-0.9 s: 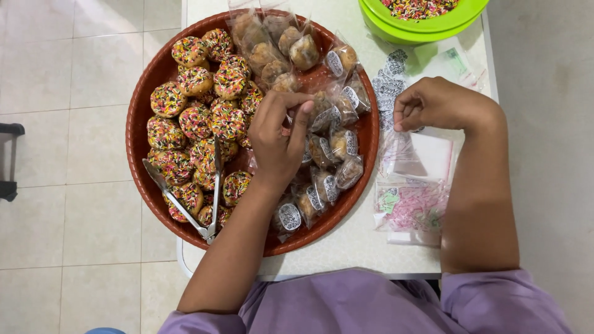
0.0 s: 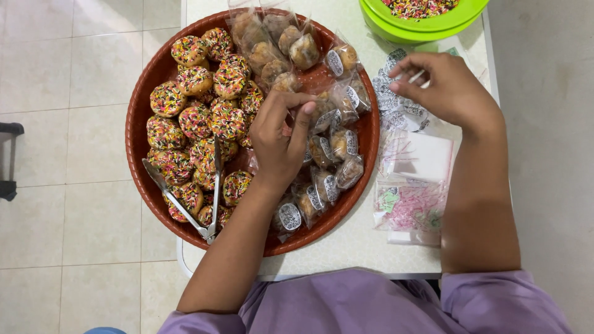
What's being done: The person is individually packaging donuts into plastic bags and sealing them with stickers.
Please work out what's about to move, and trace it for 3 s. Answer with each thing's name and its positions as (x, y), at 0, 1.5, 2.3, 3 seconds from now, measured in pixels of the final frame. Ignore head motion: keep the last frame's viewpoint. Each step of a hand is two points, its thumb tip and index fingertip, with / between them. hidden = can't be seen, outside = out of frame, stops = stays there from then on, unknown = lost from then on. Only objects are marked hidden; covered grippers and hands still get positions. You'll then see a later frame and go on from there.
donut in clear plastic bag: (320, 102) (313, 89) stops
left hand: (310, 105)/(312, 103) (286, 91)/(291, 85) (291, 93)/(290, 95) (292, 94)/(291, 103)
right hand: (390, 90)/(391, 84) (335, 78)/(336, 80) (335, 80)/(337, 79) (337, 79)/(337, 85)

